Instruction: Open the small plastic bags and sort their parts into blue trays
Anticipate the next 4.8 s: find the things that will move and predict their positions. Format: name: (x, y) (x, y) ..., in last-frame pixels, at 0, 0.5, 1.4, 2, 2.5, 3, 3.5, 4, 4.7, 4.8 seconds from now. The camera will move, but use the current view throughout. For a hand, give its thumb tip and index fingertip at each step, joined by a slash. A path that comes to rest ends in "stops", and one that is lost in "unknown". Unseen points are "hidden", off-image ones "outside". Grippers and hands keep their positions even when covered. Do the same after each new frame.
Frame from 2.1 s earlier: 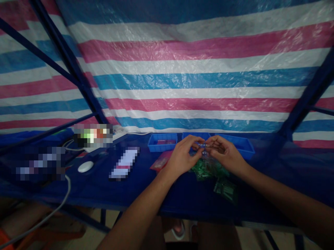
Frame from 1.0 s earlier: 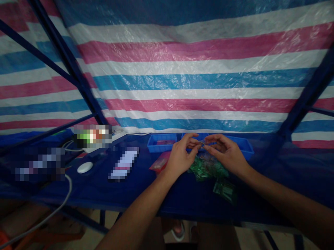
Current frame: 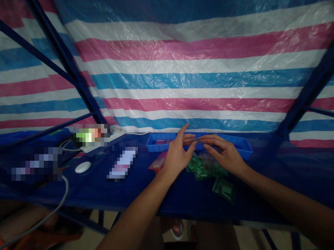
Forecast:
small green plastic bag: hidden hidden (206, 150) (204, 149) (202, 147) (202, 142) (221, 142) (223, 144) hidden hidden
left hand: (195, 144)/(191, 125) (182, 142)/(191, 127) (203, 152)/(205, 142) (204, 155)/(209, 146) (205, 154)/(204, 139) (202, 148)/(200, 150) (207, 171)/(207, 153) (196, 158)/(203, 152) (202, 166)/(203, 154) (201, 165)/(204, 154)
right hand: (206, 147)/(200, 142) (201, 166)/(196, 159) (208, 143)/(208, 139) (207, 146)/(205, 136) (207, 144)/(204, 141) (208, 141)/(210, 148) (220, 139)/(223, 139) (213, 142)/(215, 147) (207, 148)/(209, 153) (207, 149)/(209, 153)

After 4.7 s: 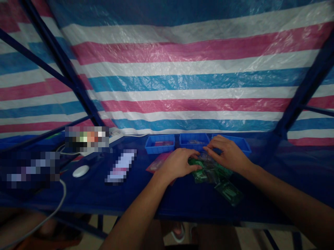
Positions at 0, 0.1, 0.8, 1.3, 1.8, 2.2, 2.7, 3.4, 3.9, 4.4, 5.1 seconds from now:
small green plastic bag: hidden hidden (200, 155) (204, 149) (201, 146) (200, 145) (203, 150) (201, 143) (200, 145) (201, 144) (199, 145)
left hand: (200, 168)/(202, 155) (200, 166)/(202, 155) (192, 156)/(201, 151) (199, 150)/(201, 139) (203, 157)/(206, 146) (197, 149)/(200, 144) (203, 157)/(207, 143) (205, 156)/(203, 138) (198, 148)/(200, 139) (198, 149)/(201, 144) (198, 146)/(199, 140)
right hand: (206, 149)/(208, 154) (206, 150)/(207, 154) (205, 152)/(204, 155) (200, 155)/(200, 150) (205, 146)/(202, 137) (204, 147)/(200, 146) (206, 144)/(214, 154) (205, 145)/(205, 138) (205, 144)/(208, 153) (208, 139)/(208, 150) (204, 152)/(197, 145)

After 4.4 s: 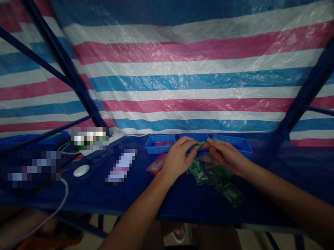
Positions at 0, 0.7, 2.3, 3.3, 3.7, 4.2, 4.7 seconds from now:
left hand: (199, 149)/(202, 144) (199, 146)/(200, 140) (192, 143)/(188, 149) (196, 152)/(198, 138) (197, 154)/(200, 141) (198, 150)/(199, 144) (196, 146)/(198, 144)
right hand: (209, 139)/(209, 150) (205, 152)/(198, 145) (207, 158)/(202, 153) (200, 152)/(199, 144) (200, 155)/(197, 147) (202, 148)/(200, 147) (202, 150)/(198, 150)

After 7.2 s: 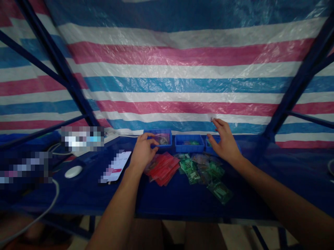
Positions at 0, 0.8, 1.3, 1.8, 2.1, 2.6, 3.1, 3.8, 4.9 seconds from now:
small green plastic bag: (194, 143) (199, 135) (202, 130) (211, 143) hidden hidden hidden hidden hidden
small clear plastic bag: (212, 119) (182, 141) (182, 141) (182, 141) hidden hidden hidden hidden hidden
red translucent plastic bag: hidden hidden hidden hidden hidden hidden (168, 163) (164, 158) (181, 160)
left hand: (157, 147)/(159, 145) (157, 149)/(160, 147) (156, 149)/(160, 147) (171, 148)/(176, 141) (175, 151)/(180, 146) (174, 148)/(179, 146) (176, 158)/(175, 158) (165, 154)/(171, 147) (186, 153)/(187, 147)
right hand: (209, 135)/(212, 118) (190, 152)/(191, 148) (203, 135)/(200, 133) (203, 144)/(200, 140) (201, 150)/(197, 147) (199, 150)/(197, 148) (199, 148)/(195, 144) (199, 148)/(195, 145) (189, 165)/(185, 154)

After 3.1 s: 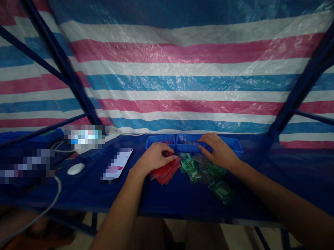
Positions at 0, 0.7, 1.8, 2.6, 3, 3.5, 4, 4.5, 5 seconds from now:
red translucent plastic bag: (170, 161) (165, 156) (183, 159) (190, 159) (194, 167) (189, 166) (191, 146) (194, 141) (191, 145)
left hand: (177, 157)/(176, 156) (167, 153)/(173, 146) (188, 152)/(189, 146) (187, 149)/(190, 146) (189, 157)/(192, 145) (181, 154)/(187, 153) (189, 149)/(190, 142) (189, 150)/(187, 139) (186, 147)/(186, 141)
right hand: (201, 147)/(197, 143) (201, 147)/(197, 143) (191, 164)/(186, 152) (200, 151)/(193, 148) (196, 150)/(192, 143) (190, 178)/(186, 170) (198, 149)/(196, 150) (201, 143)/(203, 133) (198, 146)/(200, 135)

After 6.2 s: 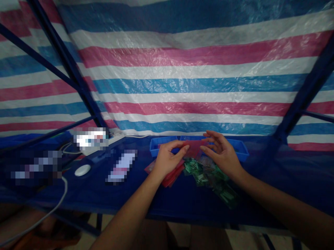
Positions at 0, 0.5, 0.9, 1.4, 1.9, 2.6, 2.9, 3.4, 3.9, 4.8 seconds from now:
red translucent plastic bag: (194, 149) (200, 147) (196, 144) (200, 144) (195, 150) (182, 134) (165, 139) (168, 143) (170, 144) (165, 144)
left hand: (189, 147)/(190, 147) (198, 157)/(197, 147) (191, 148)/(193, 150) (196, 154)/(195, 142) (192, 152)/(194, 153) (176, 139)/(170, 131) (159, 139)/(156, 130) (163, 142)/(164, 139) (171, 144)/(170, 148) (193, 155)/(195, 153)
right hand: (202, 148)/(206, 133) (202, 146)/(204, 146) (204, 145)/(206, 137) (204, 144)/(207, 144) (202, 149)/(204, 135) (206, 141)/(205, 141) (204, 144)/(203, 143) (201, 147)/(200, 146) (197, 156)/(195, 153) (200, 158)/(196, 158)

